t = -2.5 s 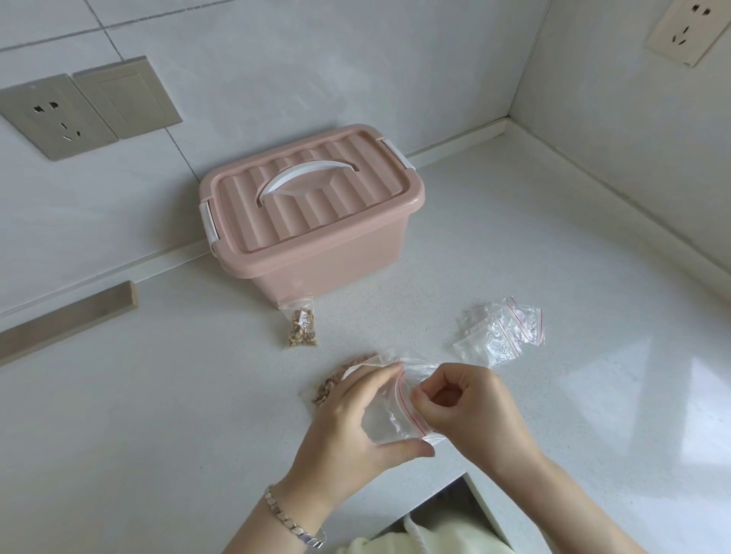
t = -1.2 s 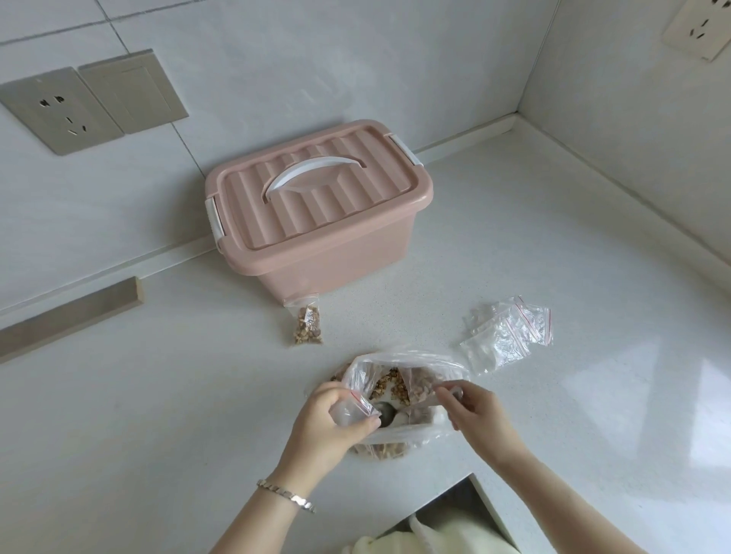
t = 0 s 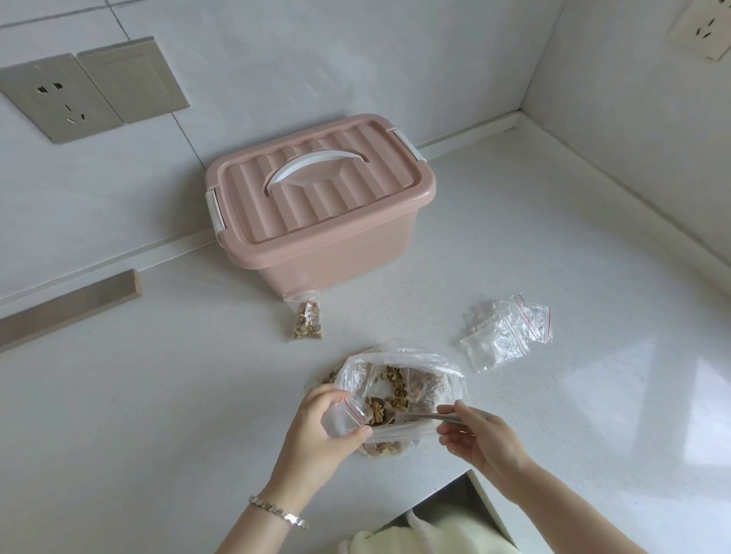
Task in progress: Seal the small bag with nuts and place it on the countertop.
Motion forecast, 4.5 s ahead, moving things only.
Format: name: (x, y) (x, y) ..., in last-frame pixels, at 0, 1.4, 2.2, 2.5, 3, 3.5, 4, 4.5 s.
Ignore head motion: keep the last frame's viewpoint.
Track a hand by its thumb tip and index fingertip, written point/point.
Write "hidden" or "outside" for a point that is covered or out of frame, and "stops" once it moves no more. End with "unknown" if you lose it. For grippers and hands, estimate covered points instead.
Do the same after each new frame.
small clear zip bag with red seal: (346, 416) (356, 416) (338, 423) (338, 415) (365, 409) (364, 409) (349, 407) (332, 409)
metal spoon: (418, 416) (457, 380) (417, 433) (425, 426) (471, 380) (423, 385) (441, 377) (433, 408)
left hand: (369, 428)/(356, 394) (381, 429)/(365, 387) (359, 433)/(346, 398) (361, 425)/(344, 387) (385, 422)/(371, 379) (390, 422)/(373, 381) (375, 420)/(357, 381) (355, 425)/(336, 387)
right hand: (452, 402)/(433, 415) (476, 371)/(465, 380) (438, 421)/(425, 433) (460, 412)/(442, 427) (515, 349)/(491, 374) (431, 362)/(434, 389) (466, 357)/(451, 381) (455, 413)/(442, 412)

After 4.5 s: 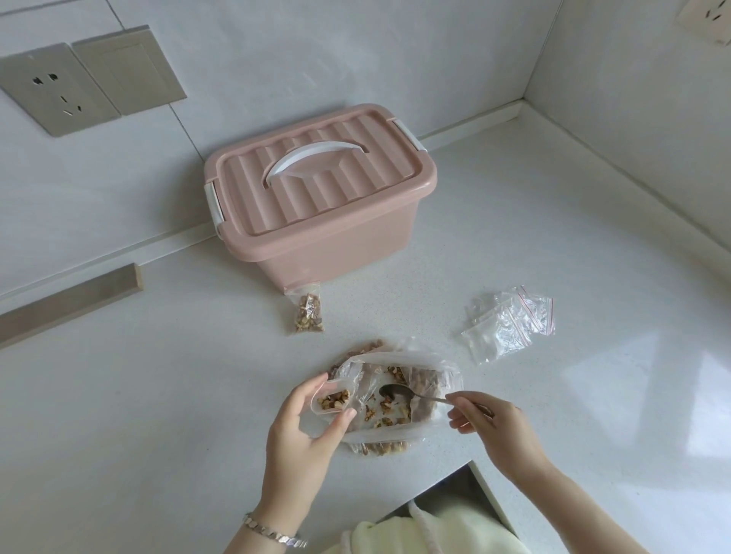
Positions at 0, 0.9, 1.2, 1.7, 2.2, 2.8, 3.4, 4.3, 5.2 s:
small clear zip bag with red seal: (332, 401) (343, 403) (345, 402) (358, 406) (326, 395) (328, 406) (339, 406) (359, 414) (344, 412)
metal spoon: (434, 400) (437, 414) (457, 381) (409, 386) (439, 388) (414, 405) (435, 417) (400, 396) (440, 391)
left hand: (355, 416)/(336, 379) (365, 418)/(346, 380) (368, 415)/(349, 373) (382, 414)/(364, 374) (351, 402)/(327, 368) (354, 414)/(332, 378) (361, 417)/(341, 379) (381, 422)/(364, 380) (366, 423)/(349, 383)
right hand: (456, 405)/(443, 404) (472, 395)/(454, 412) (498, 356)/(473, 376) (415, 371)/(414, 395) (461, 384)/(447, 390) (424, 398)/(410, 405) (473, 395)/(452, 413) (401, 375)/(418, 406) (456, 392)/(444, 400)

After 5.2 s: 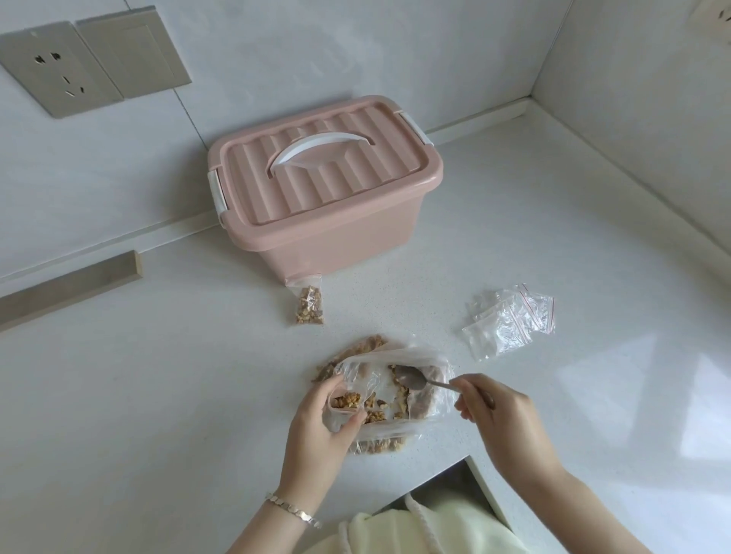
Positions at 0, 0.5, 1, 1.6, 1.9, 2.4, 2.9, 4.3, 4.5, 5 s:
small clear zip bag with red seal: (344, 404) (338, 396) (326, 398) (334, 403) (338, 404) (342, 403) (349, 408) (337, 409) stops
metal spoon: (441, 385) (419, 393) (426, 407) (417, 421) (435, 418) (452, 379) (394, 389) (431, 409) (414, 422) (439, 413)
left hand: (366, 416)/(349, 375) (359, 410)/(342, 370) (346, 410)/(327, 373) (354, 415)/(336, 372) (356, 418)/(346, 380) (369, 416)/(339, 368) (374, 420)/(356, 375) (356, 426)/(342, 385) stops
right hand: (457, 387)/(445, 394) (429, 403)/(419, 396) (449, 419)/(434, 416) (450, 406)/(431, 421) (469, 400)/(449, 416) (494, 354)/(468, 375) (402, 368)/(403, 396) (454, 399)/(442, 415) (438, 404)/(424, 421) (476, 394)/(456, 411)

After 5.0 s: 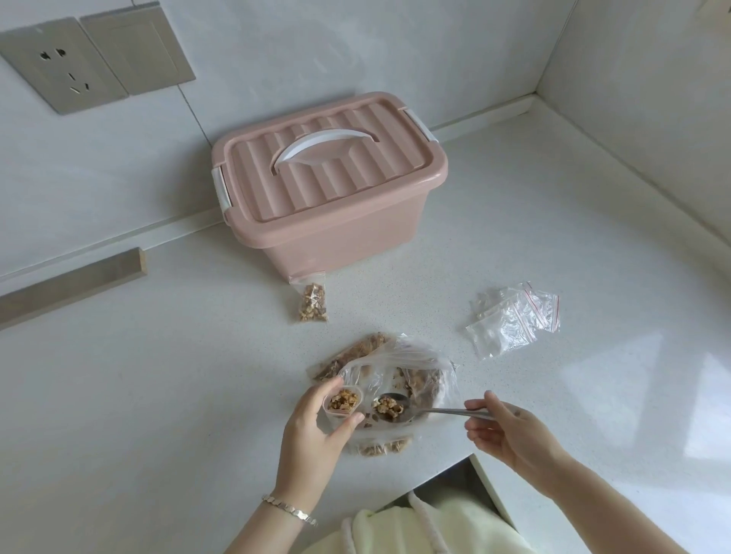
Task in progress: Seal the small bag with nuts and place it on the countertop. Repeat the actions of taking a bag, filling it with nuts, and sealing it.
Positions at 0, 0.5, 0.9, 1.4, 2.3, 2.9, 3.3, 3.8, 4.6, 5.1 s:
small clear zip bag with red seal: (343, 402) (355, 404) (350, 407) (326, 391) (301, 311) stops
metal spoon: (443, 411) (417, 380) (402, 393) (451, 393) (442, 399) (430, 405) stops
left hand: (362, 420)/(346, 378) (375, 416)/(360, 369) (372, 419)/(353, 373) (352, 406)/(324, 365) (319, 330)/(284, 310) (339, 354)/(337, 336) (355, 374)/(362, 363) (367, 384)/(374, 378) (360, 410)/(369, 406) (389, 367)/(394, 359)
right hand: (481, 393)/(460, 409) (438, 355)/(427, 381) (418, 377)/(412, 405) (477, 371)/(462, 393) (465, 387)/(459, 401) (495, 374)/(495, 377) (511, 349)/(519, 357) (486, 342)/(520, 354) (495, 350)/(491, 348) (499, 326)/(515, 321)

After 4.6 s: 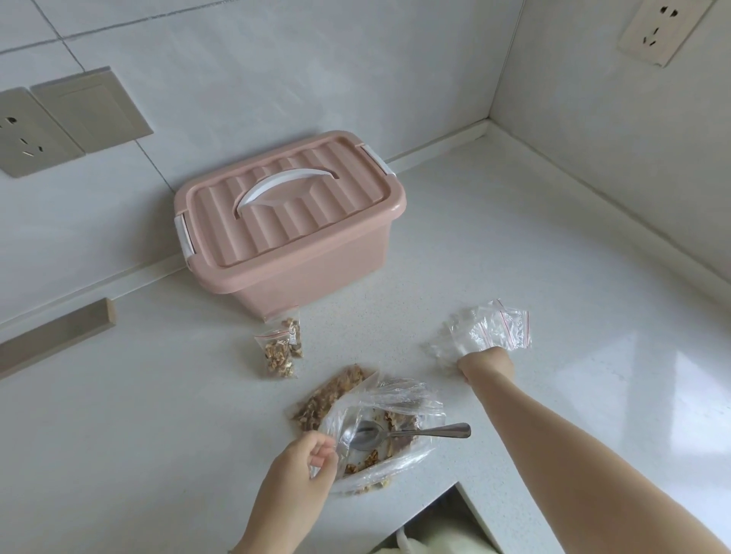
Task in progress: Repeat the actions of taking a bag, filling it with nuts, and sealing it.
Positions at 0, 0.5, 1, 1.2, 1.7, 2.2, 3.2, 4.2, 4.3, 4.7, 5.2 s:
small clear zip bag with red seal: hidden (473, 339) (465, 325) (488, 313) (392, 376) (369, 389) (375, 396) (375, 398) (373, 396) (361, 402) (365, 419)
left hand: (335, 451)/(343, 447) (361, 403)/(365, 394) (470, 338)/(457, 342) (487, 319)/(471, 336) (389, 359)/(396, 376) (366, 386)/(381, 399) (384, 404)/(388, 402) (368, 410)/(358, 435) (362, 411)/(349, 438) (409, 443)/(370, 347) (407, 443)/(367, 362)
right hand: (471, 371)/(467, 369) (472, 347)/(488, 340) (470, 343)/(482, 350) (468, 333)/(477, 337) (391, 394)/(390, 390) (357, 431)/(359, 395) (380, 409)/(364, 402) (387, 405)/(382, 410) (393, 396)/(387, 400) (379, 395)/(377, 404) (388, 407)/(381, 413)

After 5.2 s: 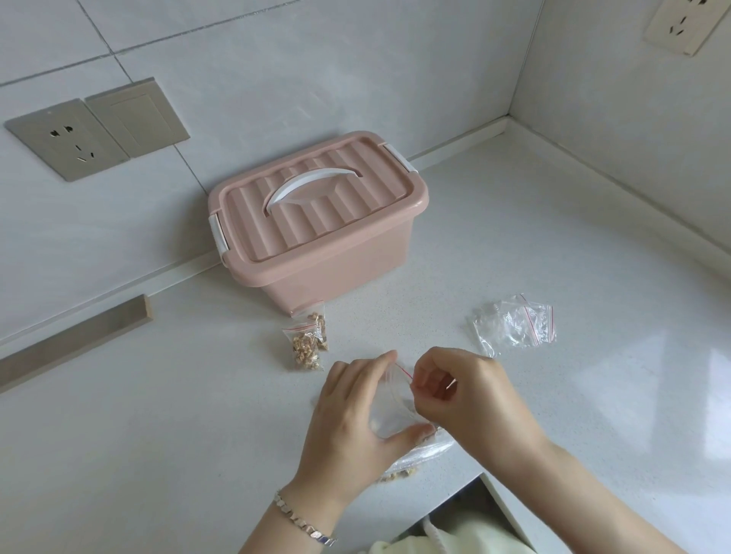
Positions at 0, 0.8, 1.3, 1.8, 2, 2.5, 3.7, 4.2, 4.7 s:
metal spoon: (429, 418) (429, 418) (429, 418) (429, 418) (429, 418) (430, 423) (414, 391) (417, 421) (450, 390)
small clear zip bag with red seal: (396, 401) (392, 411) (392, 417) (386, 423) (361, 422) (359, 450) (349, 415) (348, 422) (367, 420)
left hand: (438, 423)/(397, 347) (437, 446)/(405, 365) (421, 432)/(400, 366) (413, 430)/(392, 374) (392, 437)/(369, 390) (391, 468)/(381, 432) (370, 420)/(356, 387) (371, 432)/(358, 396) (392, 434)/(373, 384)
right hand: (418, 390)/(412, 394) (389, 395)/(384, 412) (396, 399)/(376, 386) (394, 407)/(376, 407) (466, 385)/(456, 374) (468, 416)/(470, 429) (445, 393)/(428, 389) (464, 408)/(447, 416) (516, 351)/(493, 372)

